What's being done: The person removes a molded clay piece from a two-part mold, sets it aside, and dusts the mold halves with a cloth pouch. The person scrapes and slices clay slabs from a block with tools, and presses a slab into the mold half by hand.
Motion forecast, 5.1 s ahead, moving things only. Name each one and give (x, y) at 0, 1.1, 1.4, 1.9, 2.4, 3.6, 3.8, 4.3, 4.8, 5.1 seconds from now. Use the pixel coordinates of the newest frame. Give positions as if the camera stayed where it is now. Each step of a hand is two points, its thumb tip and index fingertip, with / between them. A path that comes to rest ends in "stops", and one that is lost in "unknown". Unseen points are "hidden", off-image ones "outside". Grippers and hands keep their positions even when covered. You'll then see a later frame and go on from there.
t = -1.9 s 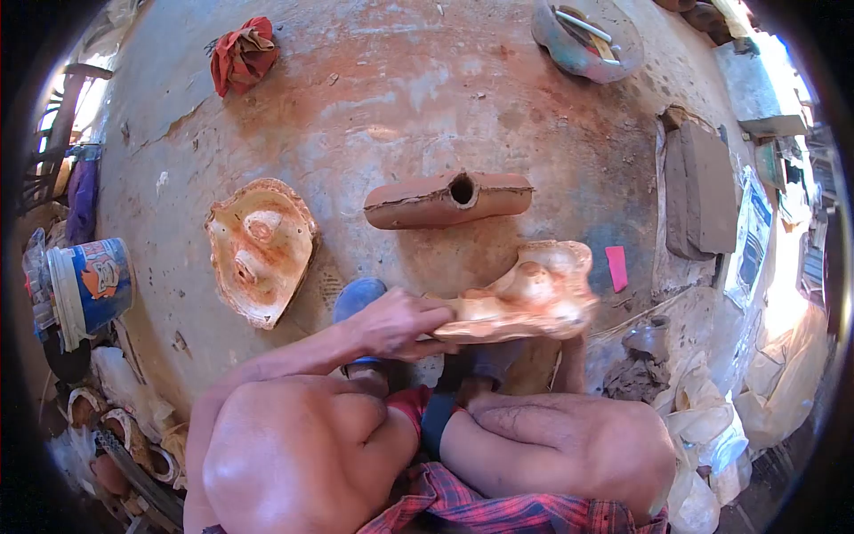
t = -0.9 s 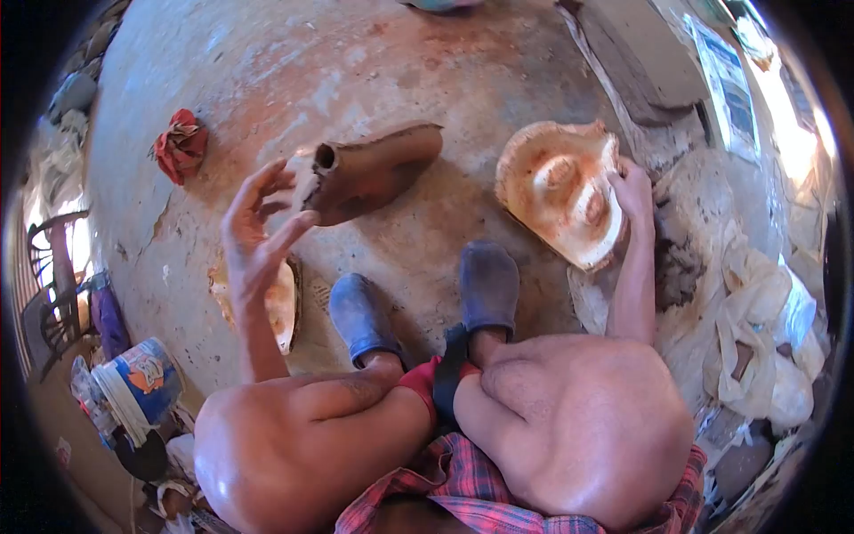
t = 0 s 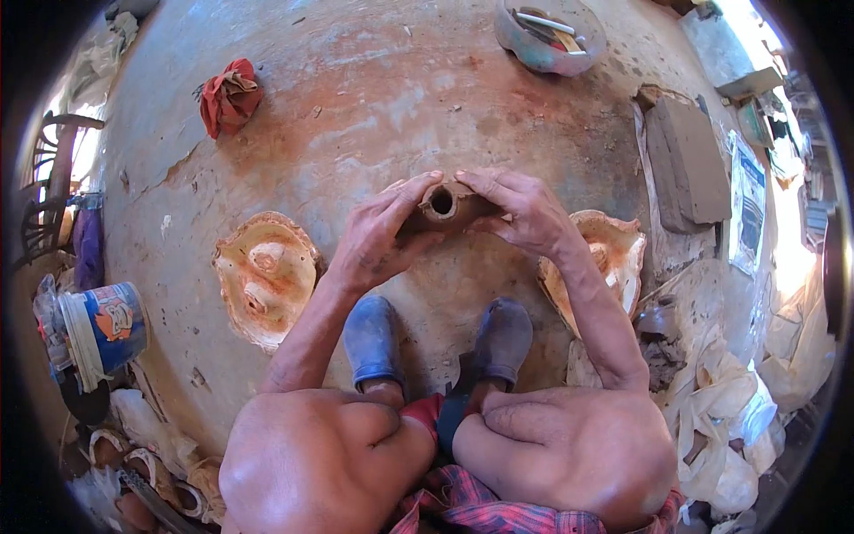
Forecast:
molded clay vase with two holes: (447, 214) (450, 210) (448, 210) (447, 229) (453, 237) hidden hidden hidden hidden outside
left hand: (437, 239)/(439, 169) (437, 228)/(426, 180) (437, 238)/(418, 169) (343, 196)/(358, 220) (375, 207)/(400, 219) unknown
right hand: (483, 223)/(459, 175) (460, 224)/(439, 174) (460, 229)/(441, 172) (532, 153)/(516, 172) (491, 178)/(486, 202) unknown

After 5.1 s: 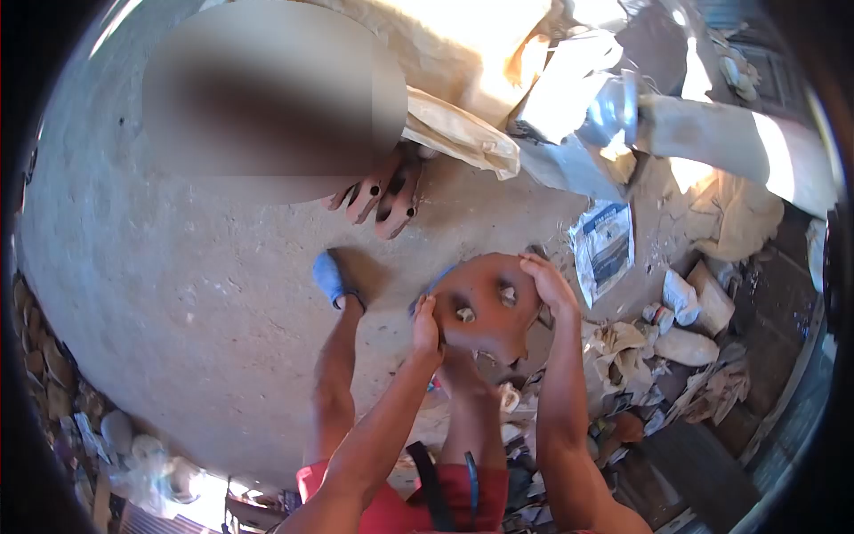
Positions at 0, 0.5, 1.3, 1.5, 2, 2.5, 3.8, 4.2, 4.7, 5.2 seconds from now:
molded clay vase with two holes: (486, 306) (486, 199) (462, 178) stops
left hand: (430, 298)/(433, 292) (442, 205)/(441, 206) (424, 183)/(429, 181) (423, 184)/(427, 179) (471, 252)/(471, 256) (513, 459)/(520, 427) (417, 522)/(420, 518) (474, 506)/(474, 502) (468, 497)/(467, 491) (476, 471)/(474, 466)
right hand: (523, 261)/(519, 254) (500, 162)/(498, 167) (493, 142)/(490, 150) (493, 140)/(490, 148) (522, 191)/(522, 197) (475, 408)/(478, 403) (337, 509)/(333, 510) (434, 510)/(428, 513) (514, 473)/(513, 473) (524, 435)/(525, 433)

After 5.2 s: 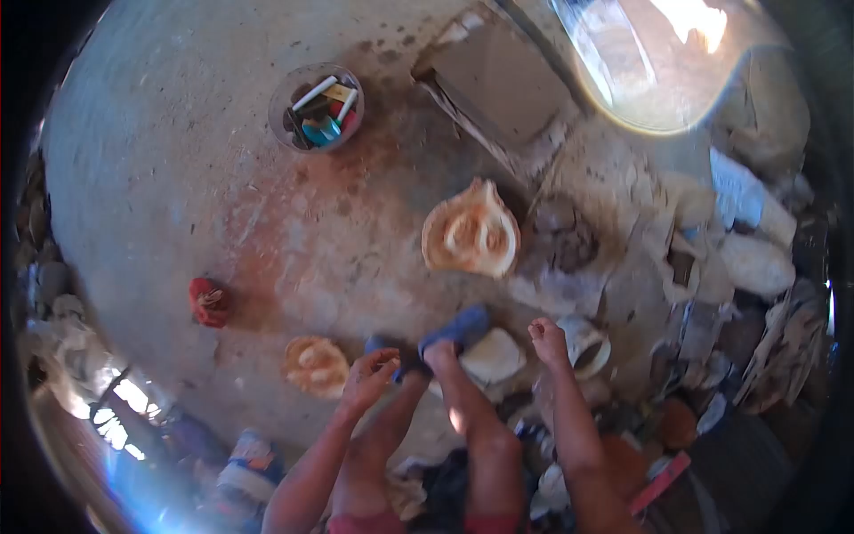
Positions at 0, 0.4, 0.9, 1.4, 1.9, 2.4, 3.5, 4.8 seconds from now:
cream plaster mold half: (471, 234) (470, 233) (433, 237) (322, 258) (317, 275) stops
orange-stained plaster mold half: (316, 366) (316, 366) (316, 366) (316, 366) (316, 366) (310, 359) (269, 329) (281, 325)
red cloth pouch: (208, 302) (208, 302) (208, 302) (208, 302) (208, 302) (213, 305) (284, 367) (254, 344)
left hand: (395, 363)/(395, 356) (434, 258)/(414, 235) (403, 265)/(392, 247) (317, 293)/(307, 288) (316, 401)/(308, 413) (327, 386)/(326, 388) (289, 371)/(282, 355) (288, 362)/(282, 360)
right hand: (528, 327)/(530, 325) (512, 261)/(523, 254) (479, 247)/(484, 235) (354, 237)/(354, 213) (267, 262)/(258, 245) (215, 307)/(197, 301) (291, 367)/(280, 372) (247, 339)/(237, 338)

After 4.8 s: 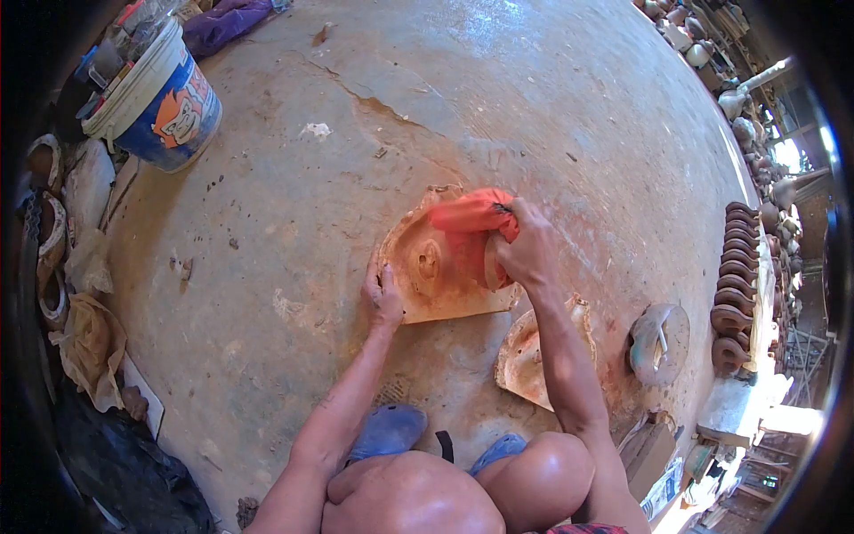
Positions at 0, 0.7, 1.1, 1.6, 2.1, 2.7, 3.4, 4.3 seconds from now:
cream plaster mold half: (528, 358) (528, 358) (576, 353) (540, 367) (540, 355) (550, 343) (546, 362) (553, 356)
orange-stained plaster mold half: (440, 260) (453, 258) (459, 264) stops
red cloth pouch: (476, 234) (479, 356) (537, 358) (562, 325) (599, 349) (561, 393) (604, 312) (600, 231)
left hand: (387, 264)/(380, 246) (391, 277)/(367, 252) (501, 394)/(512, 342) (498, 390)/(510, 347) (495, 390)/(507, 349) (497, 385)/(510, 347) (497, 387)/(510, 355) (477, 388)/(517, 356)
right hand: (497, 228)/(506, 208) (508, 372)/(520, 348) (552, 381)/(566, 367) (592, 335)/(604, 323) (623, 355)/(638, 347) (575, 406)/(592, 398) (641, 313)/(654, 302) (555, 488)/(570, 481)

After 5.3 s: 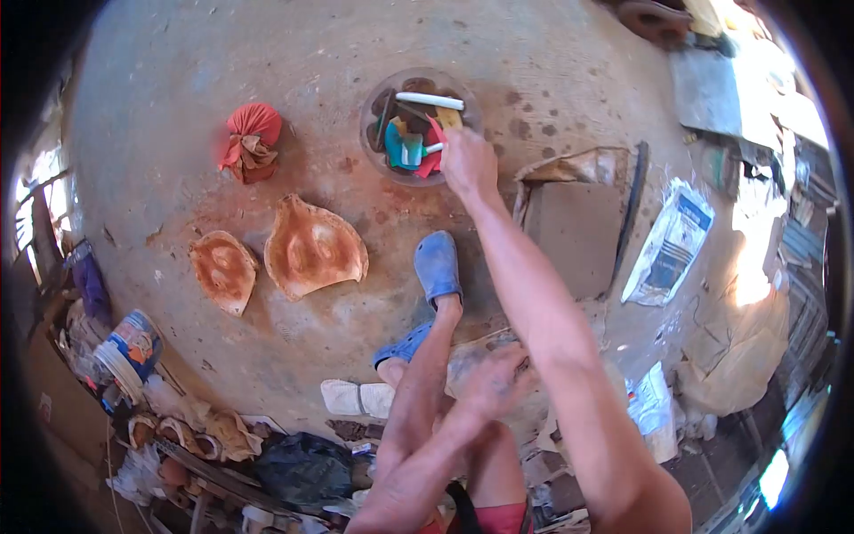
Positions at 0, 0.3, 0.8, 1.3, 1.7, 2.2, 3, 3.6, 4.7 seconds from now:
pink plastic scraper: (438, 131) (408, 119) (586, 191) (574, 188) (547, 190) (546, 298) (584, 197) (598, 218) (535, 292)
left hand: (531, 372)/(525, 362) (534, 323)/(527, 308) (552, 303)/(538, 294) (601, 336)/(589, 324) (569, 353)/(568, 338) (564, 354)/(567, 338) (564, 355)/(566, 337) (567, 350)/(568, 335) (556, 341)/(558, 329)
right hand: (446, 141)/(448, 139) (418, 131)/(420, 131) (588, 193)/(592, 182) (575, 206)/(578, 197) (565, 204)/(559, 191) (562, 303)/(557, 289) (601, 211)/(597, 200) (618, 230)/(613, 220) (541, 309)/(544, 294)

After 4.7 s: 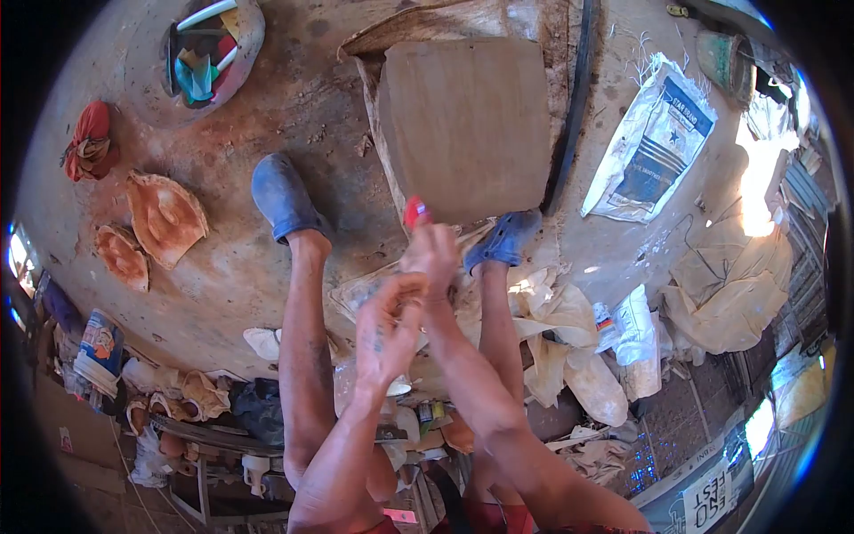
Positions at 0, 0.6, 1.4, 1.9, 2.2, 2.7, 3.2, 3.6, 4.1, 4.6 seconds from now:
pink plastic scraper: (416, 214) (551, 115) (417, 254) (371, 196) (371, 196) hidden hidden hidden hidden hidden
long dark wire bow cutter: (579, 107) (579, 107) (579, 107) (579, 107) (639, 137) (733, 234) (778, 235) hidden outside outside
left hand: (415, 304)/(424, 281) (400, 286)/(405, 266) (391, 281)/(397, 257) (415, 288)/(417, 272) (496, 274)/(493, 256) (715, 130)/(707, 131) (710, 277)/(707, 277) (693, 317)/(669, 273) (322, 105)/(326, 67) (300, 108)/(299, 76)
right hand: (420, 240)/(421, 218) (534, 116)/(534, 120) (433, 270)/(427, 252) (566, 187)/(576, 187) (588, 188)/(588, 189) (617, 314)/(625, 308) (672, 320)/(671, 310) (701, 311)/(710, 298) (636, 125)/(650, 107) (574, 61)/(557, 32)

